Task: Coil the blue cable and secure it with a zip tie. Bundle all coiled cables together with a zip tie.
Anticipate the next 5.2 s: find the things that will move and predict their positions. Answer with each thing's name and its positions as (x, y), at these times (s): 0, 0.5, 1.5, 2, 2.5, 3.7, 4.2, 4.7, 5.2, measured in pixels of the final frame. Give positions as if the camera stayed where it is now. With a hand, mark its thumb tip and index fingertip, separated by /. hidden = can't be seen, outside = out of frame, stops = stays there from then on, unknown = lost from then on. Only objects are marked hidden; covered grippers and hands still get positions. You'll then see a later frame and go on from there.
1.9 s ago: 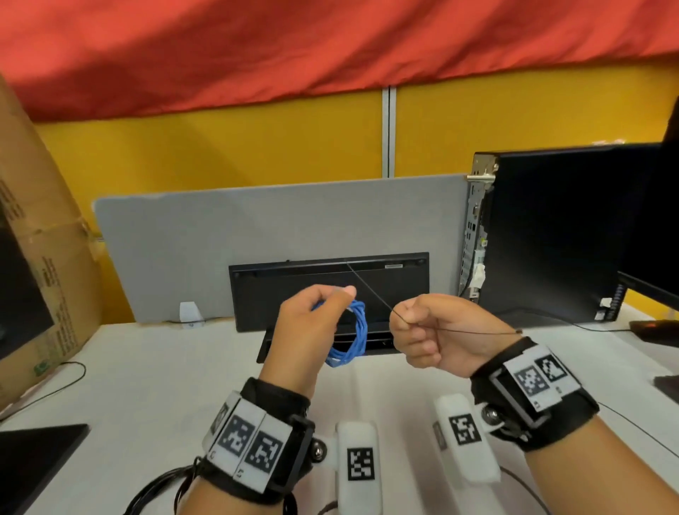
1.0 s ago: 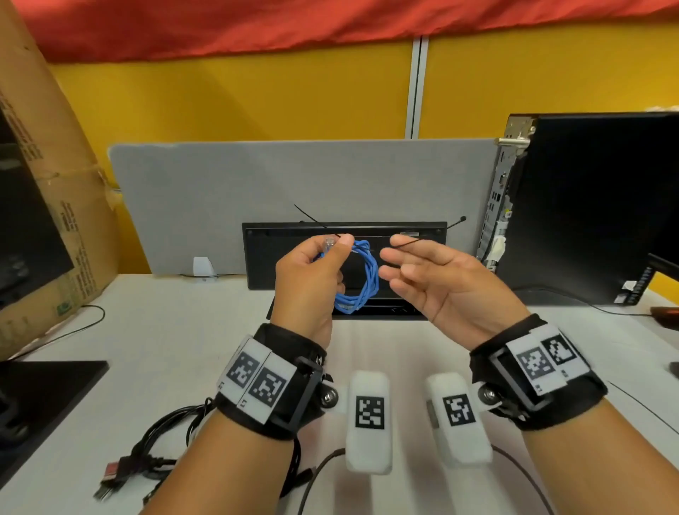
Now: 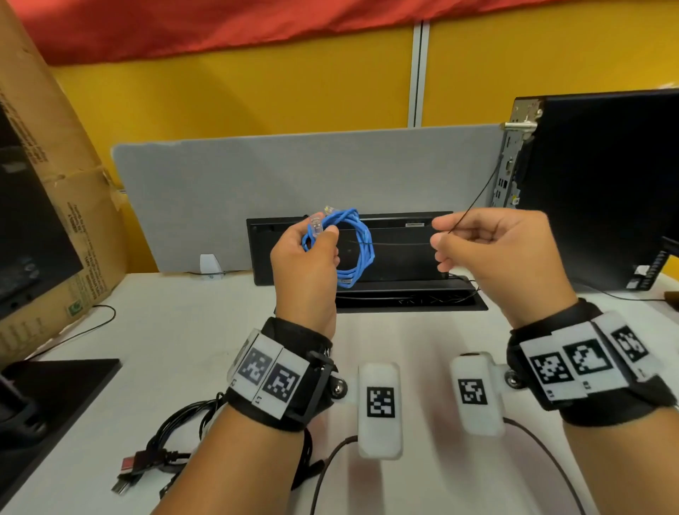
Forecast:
blue coiled cable: (347, 246) (397, 274) (383, 281) (394, 323) (394, 329) (409, 334) (396, 392) (433, 441) (445, 443)
black zip tie: (424, 244) (420, 246) (399, 261) (400, 292) (400, 295) (397, 287) (371, 340) (399, 368) (416, 363)
small black coiled cable: hidden hidden hidden hidden hidden hidden (287, 461) (281, 428) (322, 315)
left hand: (329, 231)/(326, 213) (392, 227)/(410, 229) (366, 239)/(380, 243) (379, 266)/(394, 272) (383, 263)/(396, 273) (373, 260)/(392, 266) (320, 419)/(293, 428) (314, 416)/(289, 420) (306, 293)/(308, 302)
right hand: (437, 238)/(434, 228) (406, 248)/(412, 241) (433, 220)/(423, 226) (410, 263)/(407, 261) (406, 278)/(405, 276) (399, 280)/(395, 281) (374, 338)/(379, 355) (400, 371)/(406, 393) (423, 364)/(426, 392)

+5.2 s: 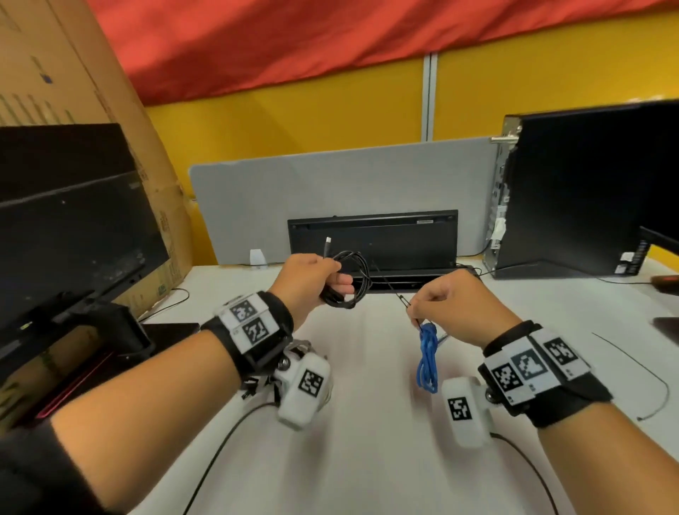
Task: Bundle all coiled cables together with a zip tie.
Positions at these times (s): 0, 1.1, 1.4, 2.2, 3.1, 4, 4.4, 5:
blue coiled cable: (428, 358) (405, 352) (405, 352) (435, 344) (402, 349) (409, 364) (421, 376) (423, 388)
black zip tie: (410, 308) (402, 306) (404, 306) (397, 324) (393, 304) (397, 317) (395, 325) (393, 339)
small black coiled cable: (347, 279) (390, 313) (395, 311) (405, 332) (380, 342) (386, 357) (395, 369) (397, 381)
white coiled USB cable: hidden hidden hidden hidden hidden (308, 387) (318, 362) (380, 321)
left hand: (336, 265)/(337, 270) (383, 290)/(378, 280) (383, 288)/(389, 292) (379, 296)/(378, 308) (392, 285)/(390, 296) (320, 362)/(303, 359) (319, 349)/(310, 352) (380, 302)/(390, 307)
right hand: (415, 310)/(415, 324) (401, 297)/(404, 313) (407, 301)/(404, 312) (414, 302)/(411, 310) (397, 302)/(390, 298) (397, 313)/(393, 321) (397, 326)/(393, 334) (396, 340)/(392, 353)

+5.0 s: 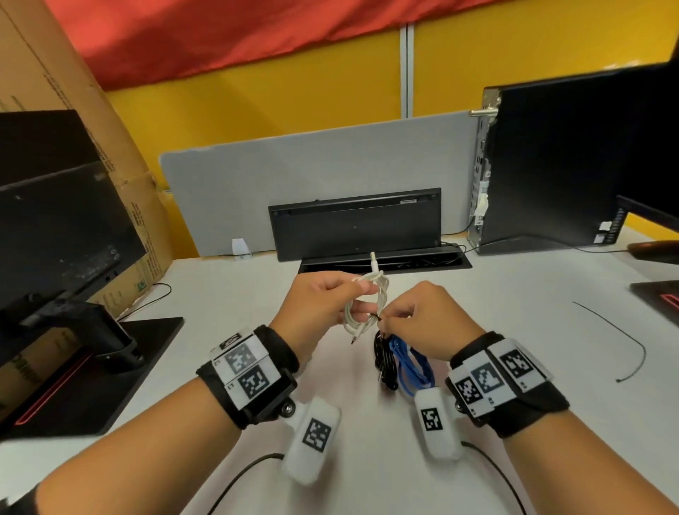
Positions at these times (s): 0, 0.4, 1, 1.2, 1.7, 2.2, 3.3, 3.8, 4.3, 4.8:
blue coiled cable: (412, 366) (409, 367) (392, 366) (393, 358) (397, 356) (406, 352) (399, 355) (393, 359) (393, 362) (399, 374)
black zip tie: (380, 321) (381, 319) (383, 313) (388, 312) (383, 310) (379, 318) (379, 305) (368, 311) (364, 314) (367, 316)
small black coiled cable: (385, 361) (383, 366) (371, 367) (372, 351) (375, 356) (382, 354) (378, 356) (372, 362) (372, 366) (375, 367)
white coiled USB cable: (365, 303) (367, 327) (368, 329) (358, 322) (361, 344) (358, 346) (358, 346) (354, 348) (354, 349) (362, 356)
grey coiled cable: hidden hidden hidden (297, 357) (297, 357) (297, 357) (297, 357) (284, 359) (316, 308) (353, 328)
left hand: (364, 284)/(374, 288) (369, 314)/(378, 297) (367, 306)/(372, 309) (356, 305)/(360, 308) (364, 297)/(363, 303) (368, 291)/(369, 296) (339, 290)/(340, 295) (269, 336)/(258, 335) (323, 290)/(320, 300) (339, 306)/(360, 284)
right hand: (382, 321)/(379, 334) (377, 322)/(380, 339) (377, 322)/(370, 323) (391, 312)/(388, 314) (386, 311)/(382, 314) (387, 301)/(385, 301) (378, 306)/(376, 306) (369, 309)/(367, 310) (367, 314)/(364, 323) (367, 315)/(370, 333)

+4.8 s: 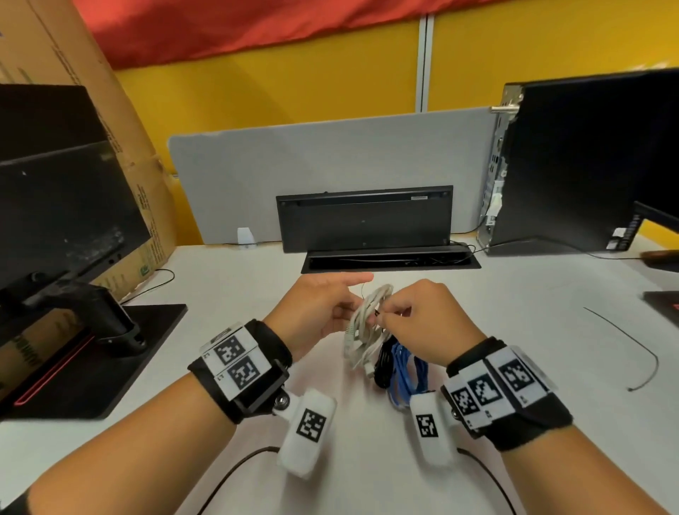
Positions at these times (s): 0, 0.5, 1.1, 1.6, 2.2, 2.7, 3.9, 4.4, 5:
blue coiled cable: (408, 373) (406, 371) (405, 363) (413, 342) (406, 356) (413, 356) (402, 364) (407, 367) (400, 366)
black zip tie: (378, 312) (382, 310) (382, 322) (378, 312) (377, 296) (379, 301) (367, 318) (372, 312) (371, 311)
small black coiled cable: (384, 364) (383, 363) (383, 360) (393, 347) (383, 358) (394, 359) (385, 375) (389, 375) (381, 374)
grey coiled cable: (364, 324) (366, 331) (370, 332) (358, 342) (358, 352) (369, 358) (350, 369) (360, 371) (355, 375)
black coiled USB cable: hidden hidden hidden hidden hidden hidden (333, 301) (371, 301) (365, 320)
left hand: (350, 300)/(372, 279) (366, 301)/(366, 304) (361, 292)/(360, 299) (353, 288)/(354, 297) (376, 283)/(374, 294) (379, 283)/(376, 295) (323, 282)/(333, 289) (370, 310)/(379, 293) (360, 305)/(367, 301)
right hand: (378, 311)/(380, 329) (374, 305)/(369, 321) (399, 312)/(397, 323) (395, 293)/(393, 298) (381, 302)/(375, 307) (380, 298)/(373, 306) (371, 315)/(366, 326) (375, 307)/(367, 322) (372, 301)/(368, 320)

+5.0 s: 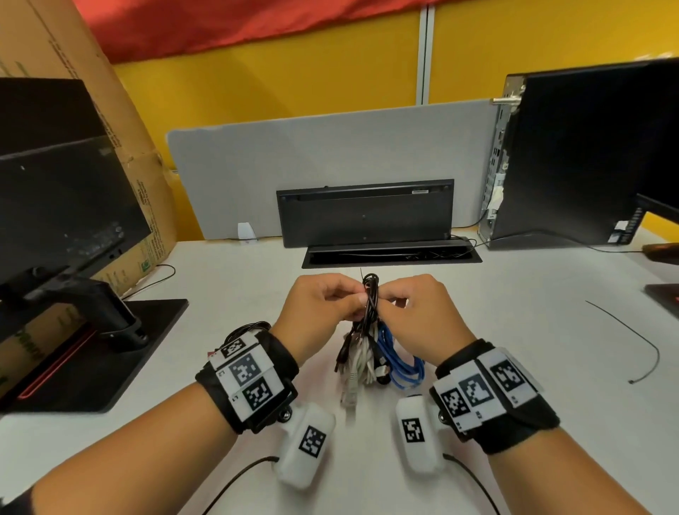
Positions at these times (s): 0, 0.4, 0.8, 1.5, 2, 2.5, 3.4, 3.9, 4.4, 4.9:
blue coiled cable: (401, 359) (404, 354) (413, 334) (407, 351) (412, 341) (414, 348) (418, 352) (424, 353) (414, 341) (416, 336)
black zip tie: (371, 304) (375, 301) (379, 307) (378, 295) (380, 288) (383, 294) (380, 303) (394, 304) stops
small black coiled cable: (382, 366) (383, 363) (395, 348) (384, 359) (396, 354) (397, 363) (406, 365) (413, 367) (401, 360) (406, 352)
white coiled USB cable: (368, 358) (369, 355) (382, 340) (372, 347) (383, 346) (387, 355) (392, 358) (401, 363) (389, 357) (395, 346)
grey coiled cable: (355, 367) (356, 364) (371, 354) (359, 355) (368, 361) (369, 365) (379, 377) (387, 385) (381, 376) (387, 364)
black coiled USB cable: (366, 313) (371, 311) (361, 327) (359, 329) (361, 327) (363, 333) (368, 338) (373, 351) (368, 347) (373, 341)
black cable with red plug: (242, 332) hidden hidden hidden hidden (243, 351) (363, 282) (377, 305) (363, 306) (361, 325)
left hand: (361, 298)/(367, 294) (364, 294)/(367, 298) (356, 283)/(355, 290) (374, 282)/(375, 287) (372, 274)/(376, 283) (276, 327)/(254, 334) (376, 268)/(382, 276) (370, 296)/(386, 290) (365, 290)/(367, 294) (368, 283)/(368, 288)
right hand: (373, 294)/(368, 313) (377, 294)/(366, 304) (397, 281)/(392, 286) (377, 292)/(372, 293) (381, 285)/(375, 288) (381, 295)/(379, 298) (380, 298)/(379, 313) (386, 299)/(381, 310) (393, 291)/(389, 294) (403, 284)/(398, 286)

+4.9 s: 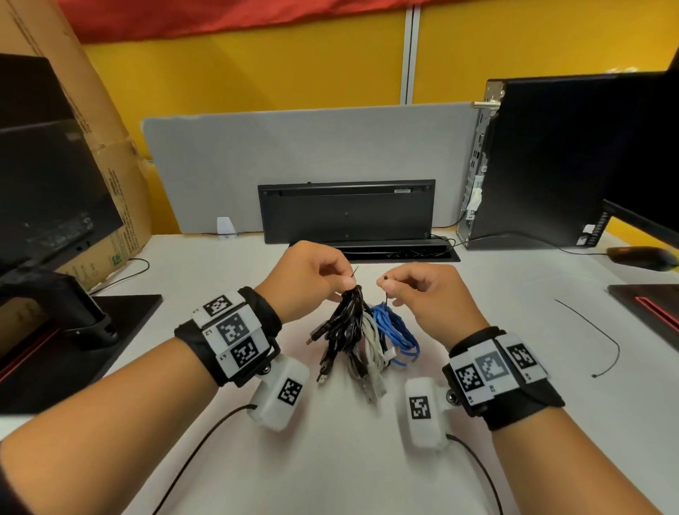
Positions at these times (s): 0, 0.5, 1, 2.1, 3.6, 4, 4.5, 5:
blue coiled cable: (396, 332) (404, 326) (404, 318) stops
black zip tie: (373, 303) (381, 293) (387, 290) (387, 294) stops
white coiled USB cable: (375, 343) (383, 335) (392, 333) (410, 340) stops
grey coiled cable: (366, 361) (373, 355) (386, 348) (403, 356) stops
black coiled USB cable: (353, 338) (361, 326) (370, 327) (377, 348) stops
black cable with red plug: (341, 322) (348, 312) (356, 316) (360, 344) stops
left hand: (349, 280)/(349, 285) (360, 265)/(363, 273) (371, 271)/(374, 276) (380, 293)/(381, 300) stops
right hand: (383, 281)/(378, 283) (389, 273)/(384, 282) (393, 269)/(383, 267) (393, 288)/(383, 287) stops

